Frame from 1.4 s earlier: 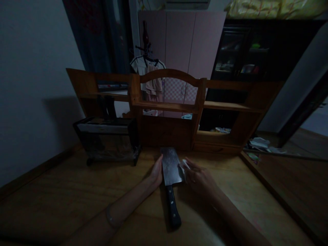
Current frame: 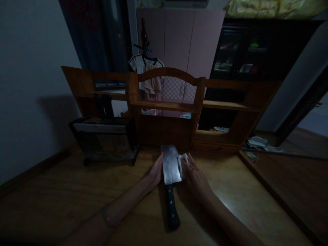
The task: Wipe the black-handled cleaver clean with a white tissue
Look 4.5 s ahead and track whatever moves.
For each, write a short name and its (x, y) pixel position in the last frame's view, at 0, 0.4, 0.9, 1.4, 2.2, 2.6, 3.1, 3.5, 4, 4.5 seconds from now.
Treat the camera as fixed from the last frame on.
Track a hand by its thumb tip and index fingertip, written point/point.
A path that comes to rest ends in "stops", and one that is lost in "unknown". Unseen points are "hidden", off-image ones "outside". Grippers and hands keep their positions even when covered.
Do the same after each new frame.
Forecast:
black-handled cleaver: (171, 179) (175, 188) (178, 193) (179, 193) (179, 195) (179, 194) (179, 195) (176, 188) stops
white tissue: (183, 162) (178, 162) (180, 162) (187, 162) (180, 159) (185, 158) (188, 160) (187, 164) (174, 161) (182, 161)
left hand: (166, 153)/(176, 154) (177, 166)/(181, 160) (183, 187)/(185, 161) (182, 187)/(186, 163) (184, 189)/(184, 160) (183, 189)/(186, 161) (182, 188)/(186, 164) (177, 179)/(182, 162) stops
right hand: (189, 173)/(181, 160) (184, 172)/(178, 157) (183, 171)/(179, 157) (188, 169)/(186, 156) (183, 168)/(180, 154) (186, 167)/(184, 155) (189, 166)/(187, 156) (188, 167)/(186, 161) (180, 175)/(176, 159) (188, 172)/(182, 157)

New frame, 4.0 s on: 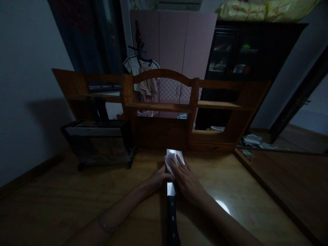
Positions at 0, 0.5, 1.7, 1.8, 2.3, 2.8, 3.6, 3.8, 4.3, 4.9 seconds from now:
white tissue: (171, 162) (179, 161) (177, 162) (178, 162) (184, 162) (170, 164) (184, 159) (178, 161) (173, 166) (182, 162)
right hand: (177, 175)/(172, 160) (185, 172)/(178, 157) (181, 171)/(175, 159) (182, 171)/(176, 159) (186, 167)/(182, 157) (174, 177)/(168, 163) (187, 167)/(184, 154) (182, 170)/(179, 156) (177, 175)/(172, 161) (184, 172)/(180, 160)

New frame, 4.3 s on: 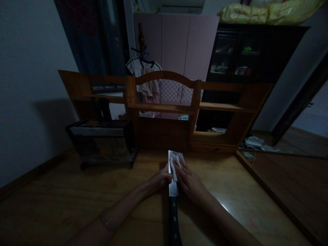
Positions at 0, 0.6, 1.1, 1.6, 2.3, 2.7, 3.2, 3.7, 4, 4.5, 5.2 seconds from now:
white tissue: (175, 167) (183, 163) (181, 161) (172, 168) (181, 165) (184, 164) (178, 163) (171, 169) (176, 168) (183, 162) (171, 168)
left hand: (172, 181)/(179, 159) (171, 182)/(179, 159) (171, 182)/(179, 159) (172, 181)/(180, 168) (171, 181)/(179, 160) (171, 182)/(179, 159) (171, 181)/(179, 162) (172, 181)/(179, 173) (172, 181)/(180, 161) (172, 160)/(181, 161) (165, 157)/(178, 159)
right hand: (179, 176)/(173, 162) (185, 173)/(181, 161) (184, 171)/(180, 156) (178, 179)/(171, 163) (184, 174)/(179, 161) (185, 174)/(181, 160) (183, 173)/(178, 158) (177, 180)/(170, 165) (181, 176)/(174, 162) (185, 171)/(182, 157) (175, 179)/(169, 165)

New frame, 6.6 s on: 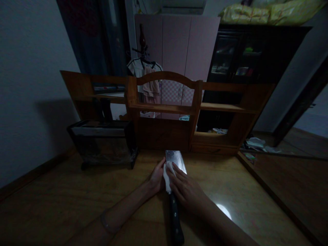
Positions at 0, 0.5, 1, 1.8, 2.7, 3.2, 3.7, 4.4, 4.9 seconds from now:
white tissue: (168, 174) (176, 169) (183, 165) (175, 172) (167, 177) (171, 174) (180, 170) (168, 174) (177, 173)
left hand: (168, 158)/(176, 165) (167, 158)/(177, 158) (167, 157)/(178, 158) (166, 158)/(177, 159) (166, 158)/(174, 165) (167, 158)/(175, 161) (167, 157)/(177, 159) (167, 158)/(174, 164) (167, 157)/(177, 159)
right hand: (173, 186)/(166, 170) (180, 178)/(174, 165) (186, 174)/(180, 163) (180, 179)/(173, 167) (173, 187)/(164, 174) (177, 183)/(168, 171) (183, 177)/(177, 168) (175, 185)/(165, 173) (181, 178)/(173, 169)

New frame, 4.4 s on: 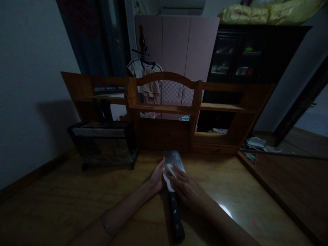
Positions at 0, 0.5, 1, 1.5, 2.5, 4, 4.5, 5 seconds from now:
white tissue: (169, 175) (177, 173) (170, 174) (176, 173) (169, 174) (179, 167) (165, 181) (178, 174)
left hand: (167, 158)/(174, 165) (167, 158)/(177, 160) (167, 159)/(177, 163) (166, 158)/(175, 160) (162, 156)/(174, 157) (163, 157)/(173, 157) (163, 157)/(172, 158) (162, 158)/(170, 158)
right hand: (175, 186)/(165, 173) (181, 179)/(173, 170) (178, 185)/(169, 170) (182, 181)/(172, 169) (176, 183)/(168, 170) (180, 175)/(175, 165) (172, 191)/(162, 181) (181, 176)/(174, 168)

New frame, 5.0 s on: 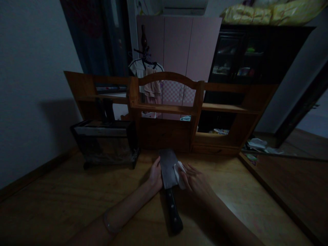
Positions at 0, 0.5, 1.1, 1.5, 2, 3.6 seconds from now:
white tissue: (179, 174) (167, 182) (177, 181) (181, 179) (171, 173) (181, 163)
right hand: (183, 175)/(175, 168) (175, 189)/(163, 184) (183, 184)/(172, 180) (186, 182)/(177, 180) (179, 183)/(170, 171) (180, 177)/(178, 162)

